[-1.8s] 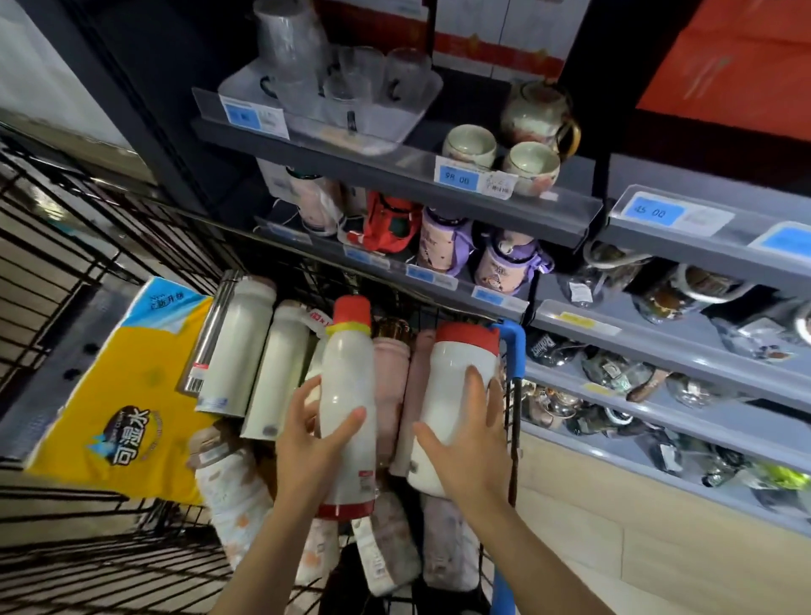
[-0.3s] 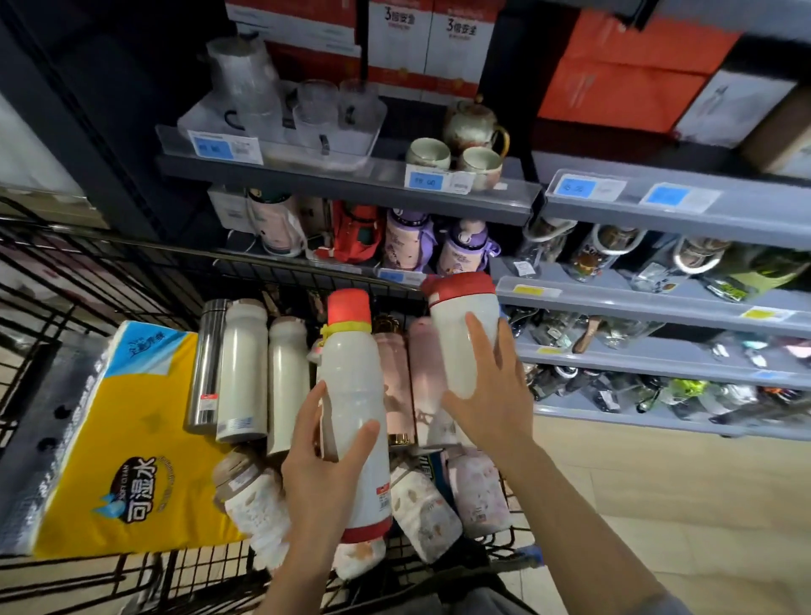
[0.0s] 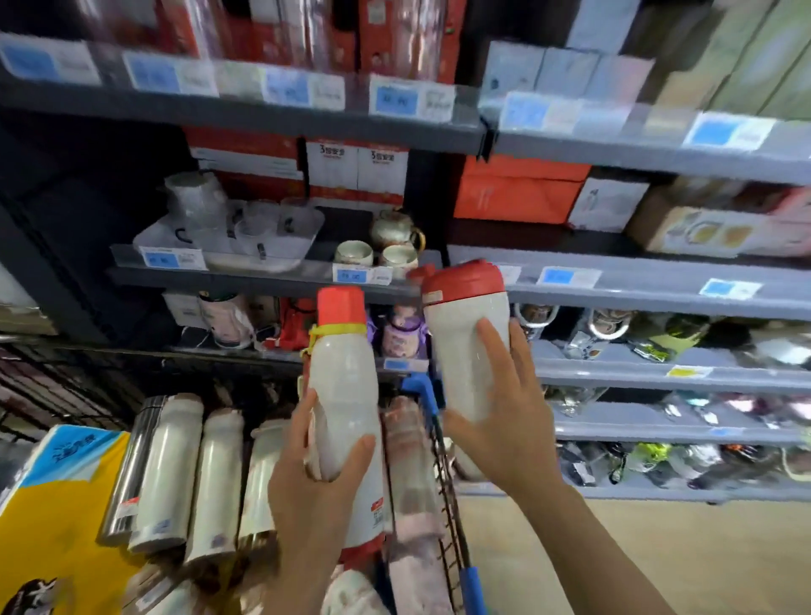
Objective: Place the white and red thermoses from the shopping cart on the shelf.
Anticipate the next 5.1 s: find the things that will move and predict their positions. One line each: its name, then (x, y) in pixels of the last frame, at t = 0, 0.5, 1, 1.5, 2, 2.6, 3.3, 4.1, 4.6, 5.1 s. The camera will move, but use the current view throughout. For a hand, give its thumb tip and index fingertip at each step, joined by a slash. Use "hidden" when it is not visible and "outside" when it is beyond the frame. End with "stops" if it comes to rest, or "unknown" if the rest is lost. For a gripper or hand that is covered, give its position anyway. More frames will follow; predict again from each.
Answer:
tall white bottle with red cap and yellow loop: (346, 425) outside hidden outside outside outside outside outside outside outside
wide white tumbler with red lid: (471, 361) outside outside outside outside outside outside outside outside outside
left hand: (372, 439)/(318, 387) outside unknown
right hand: (442, 406)/(483, 321) outside unknown

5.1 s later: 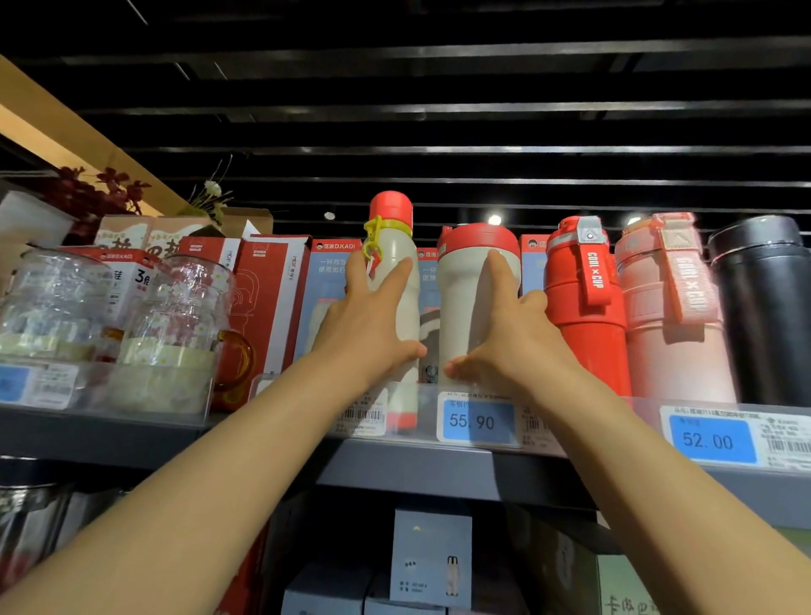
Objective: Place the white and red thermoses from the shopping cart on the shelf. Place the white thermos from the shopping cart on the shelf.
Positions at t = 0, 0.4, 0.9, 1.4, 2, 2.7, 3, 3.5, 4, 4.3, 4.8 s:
left hand: (426, 344)/(406, 251) (423, 352)/(403, 251) (413, 323)/(386, 254) outside unknown
right hand: (445, 366)/(489, 248) (439, 368)/(479, 254) (440, 346)/(483, 260) outside/(335, 584) unknown

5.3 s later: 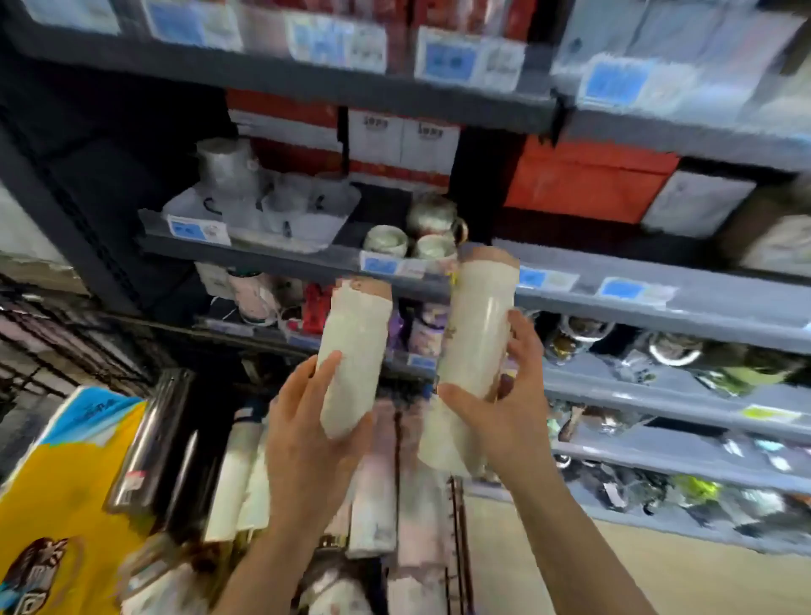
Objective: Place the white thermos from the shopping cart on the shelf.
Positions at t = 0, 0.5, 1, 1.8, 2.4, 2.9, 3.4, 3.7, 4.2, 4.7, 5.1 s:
cream thermos with brown lid: (351, 368) (704, 234) outside outside outside outside outside outside outside outside outside
second cream thermos with brown lid: (470, 359) outside outside outside outside outside outside outside outside outside outside
left hand: (377, 415)/(339, 356) (724, 288)/(728, 210) outside outside (720, 7)/outside (724, 17)/outside (709, 25)/outside (709, 30)/outside (729, 14)/outside (722, 21)/outside (692, 99)/(679, 40)
right hand: (436, 389)/(501, 311) outside outside outside (754, 37)/outside (745, 31)/outside (734, 36)/outside (731, 40)/outside (731, 39)/outside (741, 33)/outside (801, 105)/outside

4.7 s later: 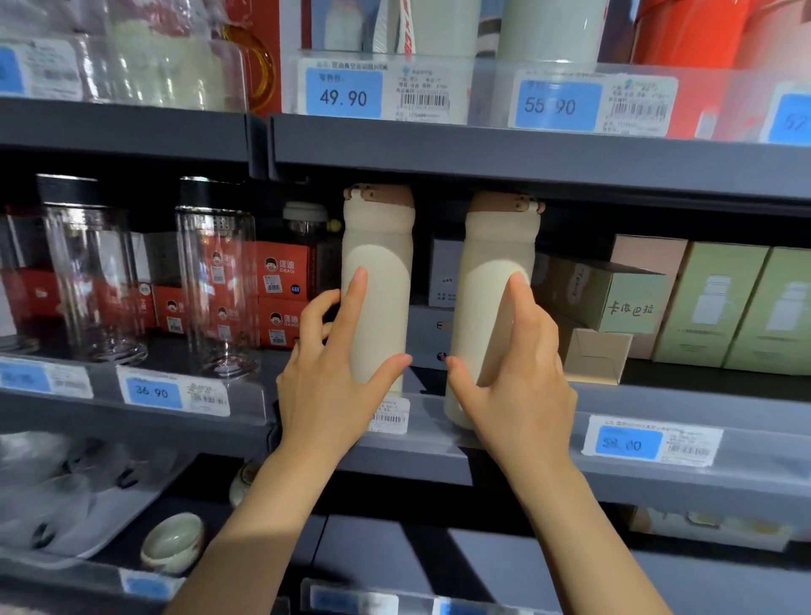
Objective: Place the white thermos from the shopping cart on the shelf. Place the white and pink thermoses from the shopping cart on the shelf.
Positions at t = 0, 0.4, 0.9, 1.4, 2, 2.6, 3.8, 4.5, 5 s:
left hand: (410, 358)/(358, 267) (346, 468)/(323, 404) outside outside outside outside outside outside outside
right hand: (449, 359)/(511, 274) (500, 449)/(537, 381) outside outside outside outside outside outside outside

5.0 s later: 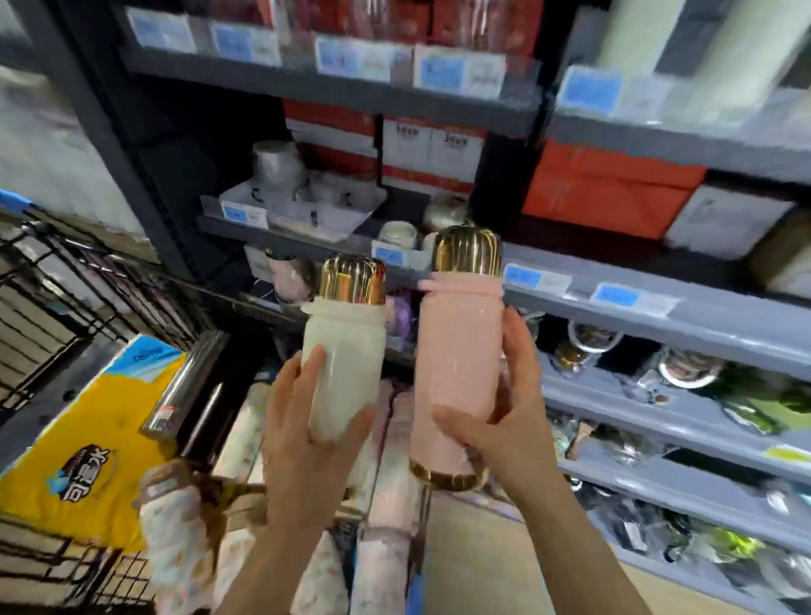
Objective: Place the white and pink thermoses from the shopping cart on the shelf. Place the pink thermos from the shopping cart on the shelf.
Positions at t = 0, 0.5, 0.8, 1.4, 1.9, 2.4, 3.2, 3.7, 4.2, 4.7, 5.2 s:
white thermos with gold cap: (342, 374) outside outside outside outside outside outside outside outside stops
pink thermos with gold cap: (457, 361) outside outside outside outside outside outside outside outside outside outside
left hand: (379, 409)/(325, 349) outside outside outside outside outside outside outside outside outside (599, 319)/(578, 309)
right hand: (434, 414)/(500, 314) outside outside outside outside outside outside outside outside outside (654, 317)/(655, 295)

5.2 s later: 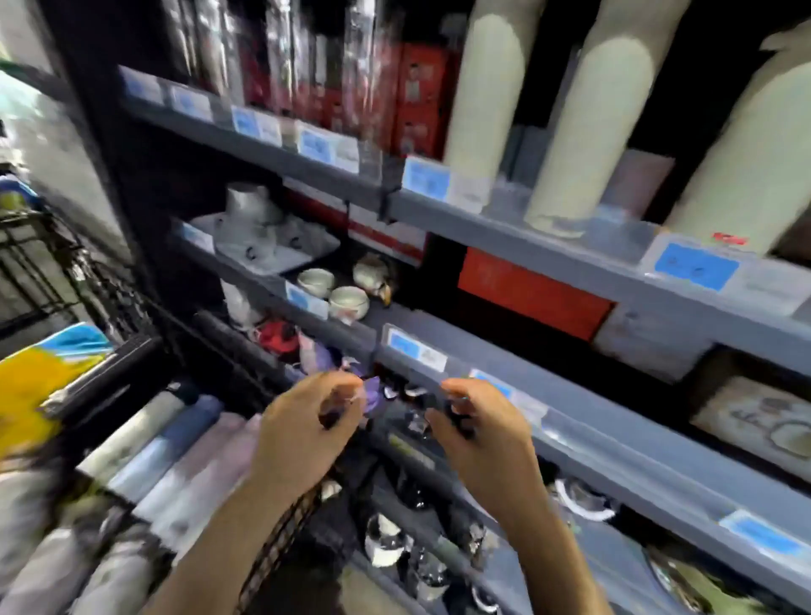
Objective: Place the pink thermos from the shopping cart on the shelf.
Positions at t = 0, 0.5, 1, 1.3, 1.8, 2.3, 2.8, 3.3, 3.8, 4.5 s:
slim pink gradient thermos: hidden (175, 471) (203, 458) (173, 455) (23, 467) (18, 466) (10, 464) (28, 447) (262, 491) outside
pink and mint striped bottle: hidden (241, 503) (241, 503) (241, 503) (264, 493) (246, 487) (243, 490) (187, 464) (465, 561) outside
left hand: (363, 399)/(363, 385) (117, 511)/(128, 492) (216, 488)/(219, 447) (179, 477)/(187, 438) (30, 520)/(26, 460) (26, 523)/(24, 458) (26, 514)/(18, 455) (55, 488)/(43, 427) (286, 557)/(258, 460) outside
right hand: (433, 413)/(436, 389) (189, 519)/(230, 474) (193, 520)/(239, 476) (193, 526)/(242, 479) (210, 514)/(251, 458) (199, 508)/(250, 456) (201, 503)/(254, 449) (142, 479)/(210, 407) (389, 589)/(528, 509) unknown

